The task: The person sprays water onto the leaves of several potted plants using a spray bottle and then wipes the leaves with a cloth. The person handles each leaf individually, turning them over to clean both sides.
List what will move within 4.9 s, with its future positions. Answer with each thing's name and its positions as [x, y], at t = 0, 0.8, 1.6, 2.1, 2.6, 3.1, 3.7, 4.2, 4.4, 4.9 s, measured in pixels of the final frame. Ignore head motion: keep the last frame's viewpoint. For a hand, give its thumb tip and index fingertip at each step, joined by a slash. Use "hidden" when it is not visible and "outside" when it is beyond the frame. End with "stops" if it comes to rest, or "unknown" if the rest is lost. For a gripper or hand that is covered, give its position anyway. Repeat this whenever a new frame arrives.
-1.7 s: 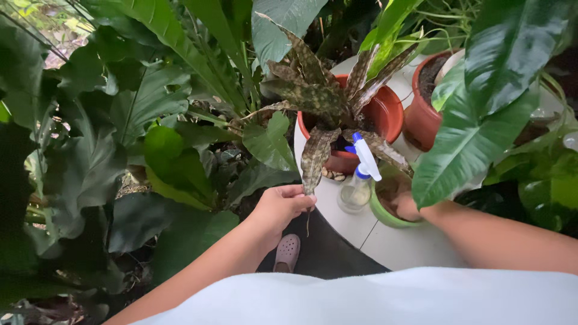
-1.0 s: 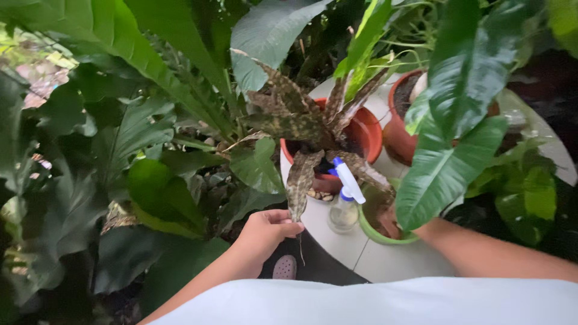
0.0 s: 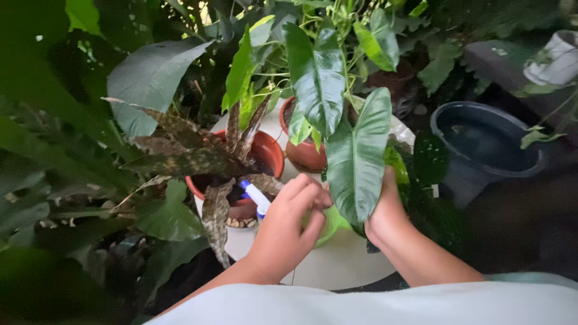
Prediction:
orange-brown cloth: [323, 191] [268, 147] [260, 148] [250, 147] [245, 168] [203, 220] [181, 243] [184, 250] [194, 272] [185, 237]
long mottled plant leaf: [215, 219] [215, 219] [215, 219] [215, 219] [215, 219] [184, 258] [159, 255] [165, 254] [167, 241] [168, 257]
left hand: [318, 212]/[322, 204] [252, 147]/[264, 151] [248, 146]/[248, 137] [234, 142]/[231, 136] [197, 203]/[205, 208] [214, 274]/[219, 255] [191, 276]/[202, 246] [167, 253]/[204, 251] [153, 252]/[200, 250] [158, 256]/[200, 247]
right hand: [373, 166]/[355, 165] [278, 128]/[269, 131] [270, 143]/[265, 141] [265, 139]/[257, 140] [247, 137]/[237, 146] [200, 230]/[206, 225] [179, 248]/[183, 244] [181, 251]/[182, 247] [180, 278]/[180, 273] [182, 235]/[186, 231]

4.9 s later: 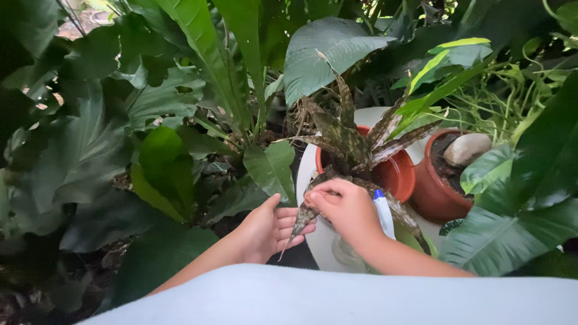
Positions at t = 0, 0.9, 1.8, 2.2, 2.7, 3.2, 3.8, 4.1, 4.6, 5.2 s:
orange-brown cloth: [312, 199] [329, 180] hidden hidden hidden hidden hidden [344, 179] stops
long mottled plant leaf: [307, 209] [317, 203] [315, 203] [318, 201] [317, 204] [313, 210] [327, 205] [325, 201] [311, 189] [309, 185]
left hand: [276, 197]/[307, 213] [318, 228]/[323, 213] [318, 227]/[323, 213] [316, 225]/[321, 212] [320, 228]/[325, 212] [316, 226]/[324, 210] [318, 233]/[328, 214] [317, 232]/[327, 212] [296, 210]/[307, 197] [294, 210]/[297, 175]
right hand: [313, 196]/[313, 193] [326, 185]/[328, 184] [321, 199]/[322, 197] [322, 189]/[326, 187] [322, 187]/[325, 187] [312, 200]/[312, 197] [344, 181]/[348, 179] [348, 182]/[341, 178] [347, 184]/[337, 177] [345, 177]/[331, 172]

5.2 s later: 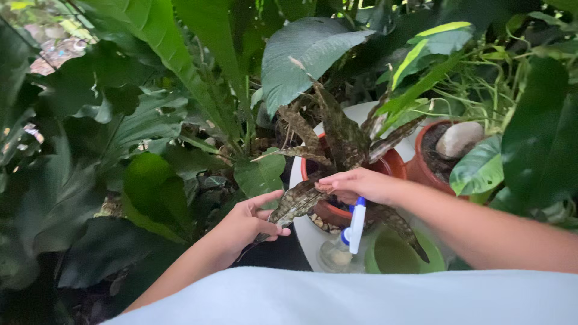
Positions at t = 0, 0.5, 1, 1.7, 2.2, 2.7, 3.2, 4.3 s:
orange-brown cloth: [332, 190] [340, 187] [340, 187] [334, 180] [336, 182] [344, 189] [353, 191] [335, 189]
long mottled plant leaf: [296, 201] [305, 201] [307, 203] [306, 203] [306, 201] [307, 205] [311, 206] [304, 208]
left hand: [279, 233]/[282, 192] [284, 237]/[285, 199] [289, 238]/[289, 203] [289, 238]/[285, 202] [289, 237]/[288, 202] [291, 240]/[289, 205] [294, 241]/[294, 204] [290, 242]/[289, 207]
right hand: [334, 188]/[320, 183] [336, 190]/[332, 192] [334, 188]/[335, 187] [344, 185]/[335, 186] [335, 188]/[335, 190] [333, 186]/[336, 188] [341, 189]/[346, 192] [328, 191]/[336, 193]

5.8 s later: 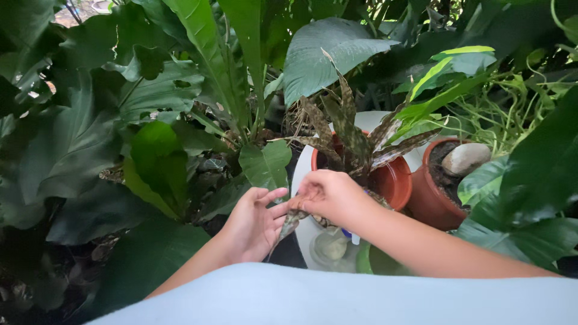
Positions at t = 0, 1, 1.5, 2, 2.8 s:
orange-brown cloth: [305, 200] [332, 224] [332, 220] [353, 203] [343, 200]
long mottled plant leaf: [294, 218] [306, 205] [304, 203] [310, 199] [312, 195]
left hand: [268, 191]/[287, 191] [302, 221]/[310, 206] [297, 221]/[304, 199] [296, 217]/[305, 199] [300, 217]/[311, 202]
right hand: [301, 207]/[303, 197] [310, 186]/[315, 187] [308, 200]/[313, 198] [326, 185]/[333, 184] [320, 166]/[329, 171]

